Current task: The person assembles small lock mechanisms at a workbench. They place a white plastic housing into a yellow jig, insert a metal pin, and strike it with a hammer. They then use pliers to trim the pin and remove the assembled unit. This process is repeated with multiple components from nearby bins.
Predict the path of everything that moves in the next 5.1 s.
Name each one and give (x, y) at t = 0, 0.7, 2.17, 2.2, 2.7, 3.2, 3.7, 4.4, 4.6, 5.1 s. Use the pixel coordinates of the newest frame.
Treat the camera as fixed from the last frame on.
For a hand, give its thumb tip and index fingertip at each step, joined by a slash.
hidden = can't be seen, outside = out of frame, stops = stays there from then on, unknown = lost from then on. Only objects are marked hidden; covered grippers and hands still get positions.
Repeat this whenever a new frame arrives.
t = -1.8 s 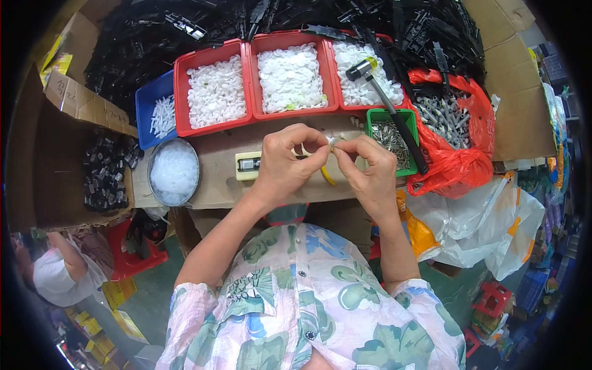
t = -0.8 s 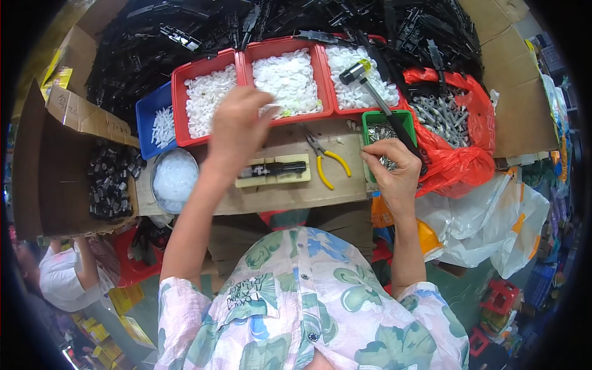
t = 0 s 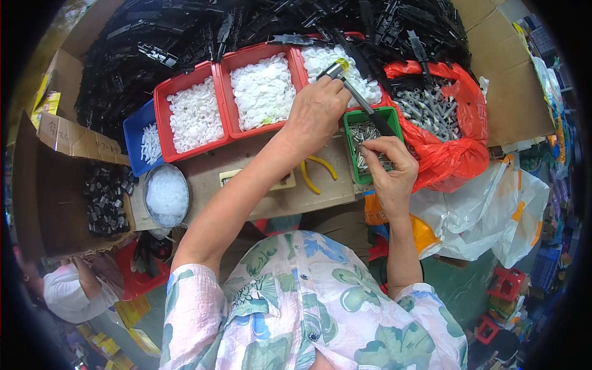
thin metal pin: (361, 145) (305, 156) (261, 177) (262, 177) (259, 177) (258, 177) (258, 177) (258, 177) hidden hidden
small white plastic gear: hidden (300, 157) (259, 177) stops
left hand: (341, 104)/(340, 101) (292, 152)/(296, 143) (263, 192)/(252, 170) (259, 194)/(248, 173) (262, 200)/(258, 184) (264, 201)/(262, 183) (252, 202)/(251, 183) (246, 200)/(241, 181) (197, 190)/(188, 175) (162, 129)/(158, 125)
right hand: (368, 151)/(368, 144) (314, 165)/(310, 156) (277, 180)/(273, 174) (276, 179)/(272, 173) (273, 176)/(270, 172) (278, 182)/(266, 171) (389, 114)/(391, 105) (413, 101)/(413, 95) (421, 108)/(416, 97) (439, 116)/(432, 91)

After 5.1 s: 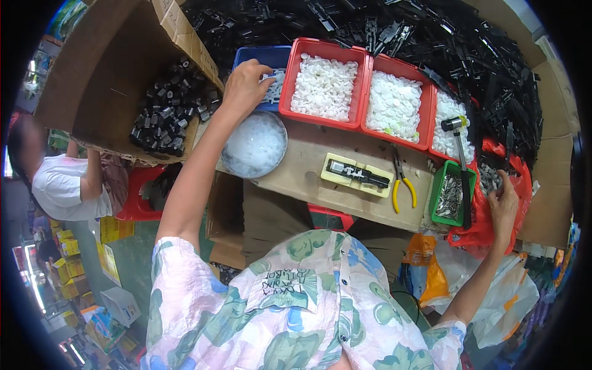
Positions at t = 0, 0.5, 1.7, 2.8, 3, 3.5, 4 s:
white plastic plunger rod: hidden hidden (263, 69) (265, 131) (291, 150) (254, 168) (294, 170)
grey plastic cylinder: hidden hidden (497, 186) (437, 188) (369, 179) (371, 180) (346, 186)
left hand: (270, 79)/(267, 73) (272, 82)/(269, 74) (267, 70)/(263, 66) (263, 132)/(261, 127) (272, 148)/(271, 141) (254, 169)/(252, 166) (278, 170)/(276, 163)
right hand: (496, 194)/(500, 172) (496, 200)/(500, 182) (496, 201)/(500, 184) (443, 188)/(445, 181) (381, 187)/(383, 177) (380, 184)/(382, 178) (356, 192)/(358, 184)

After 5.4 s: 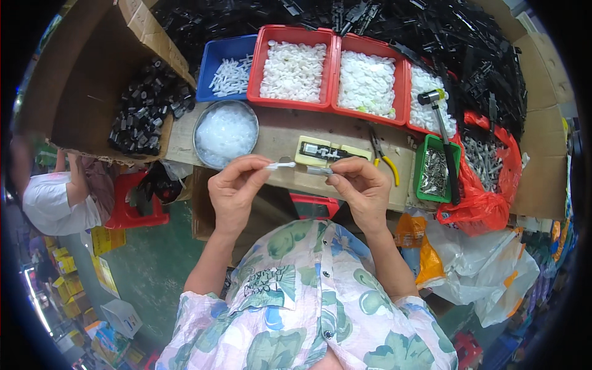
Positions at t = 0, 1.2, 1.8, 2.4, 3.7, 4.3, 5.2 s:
white plastic plunger rod: (282, 166) (319, 173) (333, 169) (335, 155) stops
grey plastic cylinder: (319, 171) (337, 180) (351, 175) (355, 162) stops
left hand: (266, 173)/(265, 166) (309, 164)/(310, 164) (328, 177)/(330, 163) (332, 162)/(336, 148) (324, 173)/(330, 160) (320, 175)/(326, 162) (293, 162)/(296, 148)
right hand: (330, 179)/(332, 170) (352, 191)/(352, 184) (363, 180)/(361, 169) (368, 165)/(367, 158) (349, 163)/(347, 147) (383, 145)/(386, 128) (445, 134)/(445, 124)

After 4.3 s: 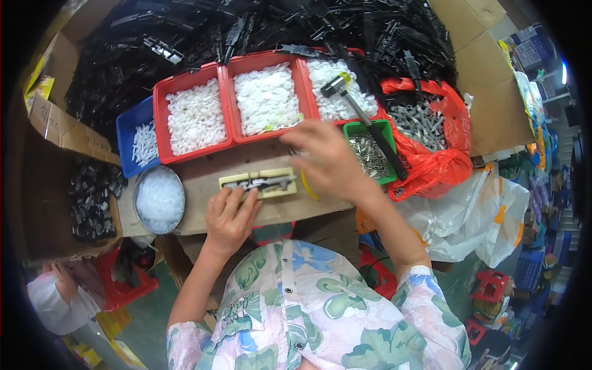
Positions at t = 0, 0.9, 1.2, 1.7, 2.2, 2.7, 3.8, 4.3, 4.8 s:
black plastic housing cover: hidden hidden (344, 153) (325, 151) (321, 148) (294, 195) (254, 184) (254, 184) (264, 181)
left hand: (255, 205)/(253, 192) (223, 204)/(218, 192) (221, 208)/(215, 196) (234, 208)/(233, 197) (261, 216)/(262, 203) (291, 220)/(290, 199) (209, 197)/(213, 186) (228, 204)/(218, 186) (285, 217)/(262, 170)
right hand: (298, 156)/(295, 138) (363, 117)/(359, 106) (352, 123)/(353, 113) (330, 170)/(334, 164) (326, 158)/(326, 152) (298, 203)/(301, 168) (276, 190)/(271, 175) (273, 189)/(271, 174) (371, 111)/(379, 102)

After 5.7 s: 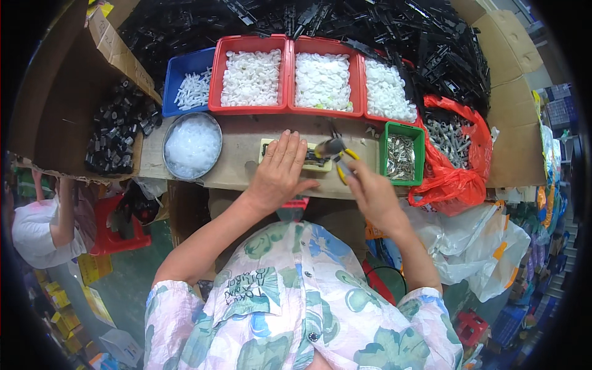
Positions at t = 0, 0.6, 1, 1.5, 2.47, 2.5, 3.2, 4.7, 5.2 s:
black and yellow mallet: (359, 180) (374, 187) (353, 185) (350, 179) (371, 162) (378, 165) (383, 172) (408, 134) (408, 134)
yellow-handled pliers: (342, 153) (342, 153) (342, 153) (342, 153) (342, 153) (342, 153) (342, 153) (346, 170) (337, 192)
black plastic housing half: (298, 155) (298, 155) (298, 155) (298, 155) (298, 155) (298, 155) (298, 155) (298, 167) (293, 183)
black plastic housing cover: (298, 153) (295, 153) (297, 153) (294, 152) (294, 152) (294, 152) (294, 153) (299, 163) (295, 180)
left hand: (310, 183)/(301, 141) (311, 183)/(300, 141) (309, 183)/(301, 142) (306, 191)/(303, 163) (299, 187)/(298, 162) (299, 186)/(299, 160) (299, 182)/(300, 158) (296, 178)/(300, 154) (305, 188)/(303, 184)
right hand: (353, 173)/(354, 163) (352, 177)/(356, 154) (342, 180)/(347, 161) (339, 175)/(343, 154) (346, 161)/(346, 136) (359, 160)/(360, 136) (376, 165)/(380, 152) (354, 190)/(348, 171) (346, 203)/(342, 196)

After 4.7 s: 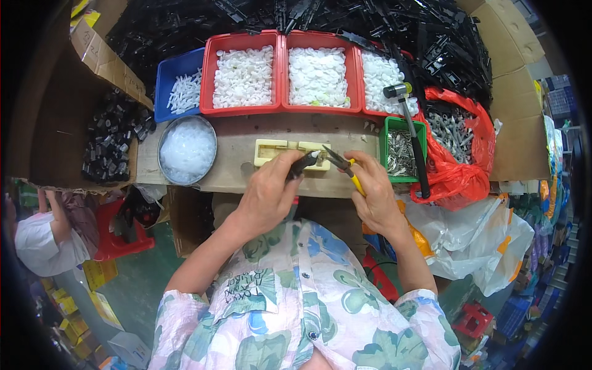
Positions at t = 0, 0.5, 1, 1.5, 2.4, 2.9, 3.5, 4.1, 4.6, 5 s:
yellow-handled pliers: (349, 169) (338, 191) (346, 193) (337, 199) (349, 160) stops
black plastic housing half: (298, 167) (294, 184) (300, 185) (299, 191) hidden hidden hidden hidden hidden hidden
black plastic housing cover: (299, 164) (295, 181) (302, 181) (299, 189) hidden hidden hidden hidden hidden hidden
black plastic housing half: (359, 41) (359, 41) (359, 41) (359, 41) (359, 41) (359, 41) (297, 26) (292, 153) stops
small grey and black motor: hidden hidden hidden hidden hidden hidden (144, 158) (238, 160) (264, 159) (277, 151)
left hand: (297, 179)/(300, 154) (306, 189)/(304, 185) (301, 186)/(313, 195) (306, 200)/(308, 188) (148, 140)/(145, 129) (152, 147)/(149, 134) (146, 165)/(136, 144) (239, 172)/(233, 153) (260, 167)/(258, 148) (267, 148)/(266, 142)
right hand: (357, 189)/(350, 171) (349, 203)/(345, 196) (352, 212)/(347, 197) (344, 220)/(342, 200) (350, 179)/(358, 166) (337, 84)/(341, 77) (297, 19)/(302, 15) (317, 166)/(312, 160) (295, 169)/(286, 154) (283, 160)/(280, 144)

